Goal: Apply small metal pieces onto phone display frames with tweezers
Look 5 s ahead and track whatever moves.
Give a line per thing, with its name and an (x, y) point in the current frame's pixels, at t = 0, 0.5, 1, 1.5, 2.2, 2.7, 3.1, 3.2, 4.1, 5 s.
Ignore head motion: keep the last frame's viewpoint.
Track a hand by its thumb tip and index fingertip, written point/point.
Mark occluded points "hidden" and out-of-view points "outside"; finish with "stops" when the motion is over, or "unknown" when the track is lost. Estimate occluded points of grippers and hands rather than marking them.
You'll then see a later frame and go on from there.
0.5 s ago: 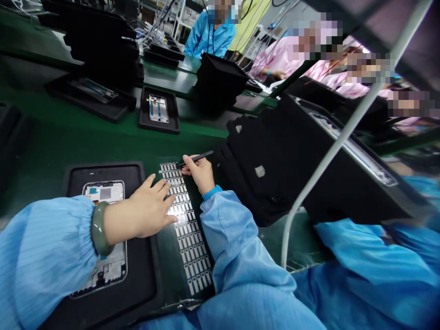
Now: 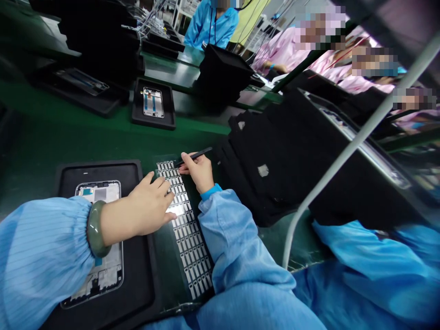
black tweezers: (193, 157) (192, 156) (192, 155) (156, 165) (114, 167) (110, 172) (110, 174) (112, 174) (117, 168) (114, 173)
small metal piece: hidden hidden (176, 164) (126, 183) (86, 189) (86, 193) (87, 193) (87, 193) (82, 191) (84, 191)
left hand: (176, 214)/(172, 197) (172, 212)/(172, 196) (171, 210)/(172, 200) (130, 190)/(119, 206) (84, 226)/(87, 204) (83, 226)/(89, 205) (82, 225)/(89, 206) (83, 224)/(89, 205) (76, 217)/(95, 199) (77, 219)/(93, 197)
right hand: (180, 153)/(184, 157) (180, 152)/(183, 155) (183, 148)/(185, 152) (131, 164)/(138, 162) (84, 170)/(100, 170) (81, 176)/(100, 178) (83, 178)/(97, 177) (85, 180)/(96, 177) (86, 172)/(102, 169) (88, 179)/(90, 172)

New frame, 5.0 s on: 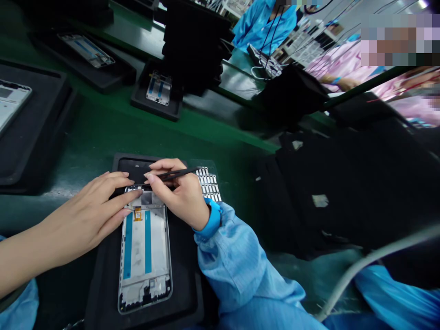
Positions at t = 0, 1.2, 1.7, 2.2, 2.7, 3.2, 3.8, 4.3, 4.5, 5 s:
black tweezers: (170, 175) (166, 172) (159, 173) (152, 172) (163, 169) (163, 172) (163, 173) (163, 174) (163, 174) (163, 184)
left hand: (124, 211)/(139, 192) (129, 222)/(140, 195) stops
right hand: (146, 176)/(146, 169) (141, 180)/(143, 169) (136, 180)/(136, 168) (133, 177)/(133, 167) (139, 175)/(140, 165) (136, 181)/(137, 173) (136, 183)/(137, 174) (136, 184)/(137, 177) (136, 184)/(139, 178) (136, 193)/(135, 184)

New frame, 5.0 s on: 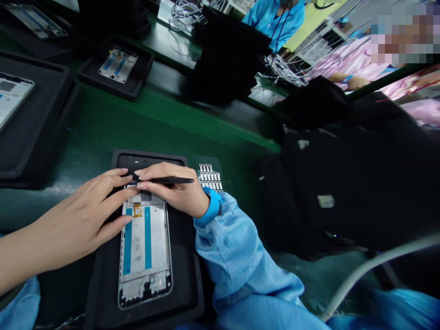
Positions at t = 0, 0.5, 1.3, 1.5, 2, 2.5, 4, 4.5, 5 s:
black tweezers: (166, 181) (169, 167) (164, 166) (166, 167) (167, 165) (166, 168) (199, 152) (171, 147) (216, 107)
black tray with phone display frame: (146, 237) (146, 237) (146, 237) (146, 237) (146, 237) (146, 237) (146, 237) (150, 222) (180, 80)
black tray with phone display frame: (118, 66) (118, 66) (118, 66) (118, 66) (118, 66) (118, 66) (118, 66) (118, 66) (68, 36)
left hand: (128, 218)/(140, 189) (129, 218)/(139, 189) (129, 219)/(139, 190) (128, 218)/(139, 191) (128, 219)/(139, 191) (128, 218)/(139, 190) (127, 213)/(139, 195) (101, 133)/(99, 105) (97, 81)/(94, 70)
right hand: (138, 189)/(138, 181) (144, 172)/(145, 169) (138, 174)/(141, 169) (139, 174)/(143, 170) (139, 172)/(143, 170) (138, 175)/(142, 171) (179, 147)/(172, 152) (174, 146)/(167, 143) (206, 110)/(208, 119)

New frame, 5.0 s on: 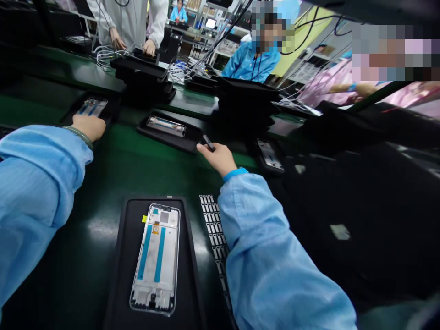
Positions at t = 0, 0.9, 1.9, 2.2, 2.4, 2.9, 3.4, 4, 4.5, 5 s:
black tweezers: (208, 143) (240, 199) (228, 194) (228, 192) (228, 191) (239, 195) (224, 189) (210, 201) (179, 237) (163, 249)
black tray with phone display frame: (170, 131) (186, 153) stops
black tray with phone display frame: (91, 110) (118, 213) (145, 279) (145, 279) (145, 279) (145, 279) (146, 287) stops
small metal piece: hidden hidden hidden hidden hidden (216, 201) hidden hidden hidden (144, 290)
left hand: (109, 133)/(108, 124) (136, 267)/(145, 272) (221, 263)/(214, 229) (222, 262)/(214, 229) (221, 262)/(214, 230) (222, 256)/(218, 236) (166, 219)/(160, 211) (144, 211)/(146, 207) (149, 244)/(157, 277) (143, 286)/(143, 295)
right hand: (199, 146)/(203, 153) (224, 192)/(228, 194) (213, 188)/(219, 192) (212, 187)/(217, 191) (212, 187)/(217, 191) (225, 187)/(229, 190) (209, 191)/(205, 198) (198, 205)/(198, 207) (157, 281)/(171, 255) (142, 307)/(155, 275)

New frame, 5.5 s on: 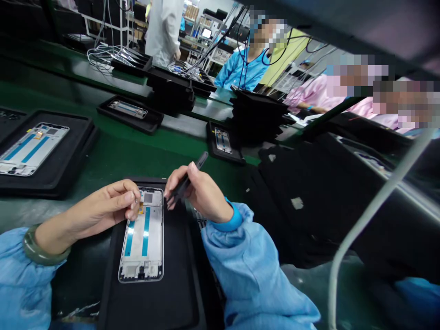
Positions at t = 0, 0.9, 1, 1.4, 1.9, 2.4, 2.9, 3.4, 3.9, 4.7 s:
black tweezers: (187, 180) (168, 181) (166, 182) (183, 231) (177, 185) (174, 184) (173, 183) (176, 203) (173, 194) (163, 182)
small metal piece: (138, 201) (139, 196) (139, 196) (143, 198) (141, 195) (141, 192) (141, 197) (141, 200) (140, 201) (142, 195)
left hand: (136, 196)/(136, 201) (136, 192)/(138, 195) (136, 193)/(137, 196) (140, 191)/(141, 196) (142, 200)/(135, 187) (141, 201)/(138, 191) (137, 197)/(136, 190) (145, 202)/(141, 214) (146, 208)/(136, 221) (137, 222)/(136, 208)
right hand: (185, 164)/(170, 190) (161, 172)/(159, 179) (160, 173)/(159, 181) (154, 223)/(152, 222) (158, 179)/(161, 183) (156, 177)/(160, 180) (160, 174)/(159, 179) (149, 202)/(146, 198) (150, 194)/(153, 192) (146, 178)/(152, 187)

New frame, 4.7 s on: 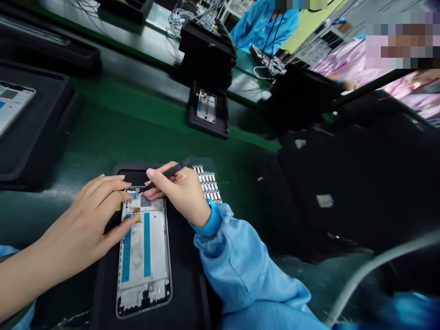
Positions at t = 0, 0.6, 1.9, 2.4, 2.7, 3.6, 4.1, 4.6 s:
black tweezers: (167, 174) (167, 175) (168, 171) (161, 173) (163, 175) (163, 173) (162, 173) (153, 187)
left hand: (133, 221)/(133, 203) (132, 221)/(131, 202) (133, 217)/(139, 195) stops
right hand: (145, 169)/(151, 178) (140, 174)/(151, 181) (144, 172)/(149, 167) (138, 175)/(140, 171) (143, 175)/(141, 172) (142, 174)/(143, 170) (138, 175)/(137, 168) (134, 184)/(129, 180)

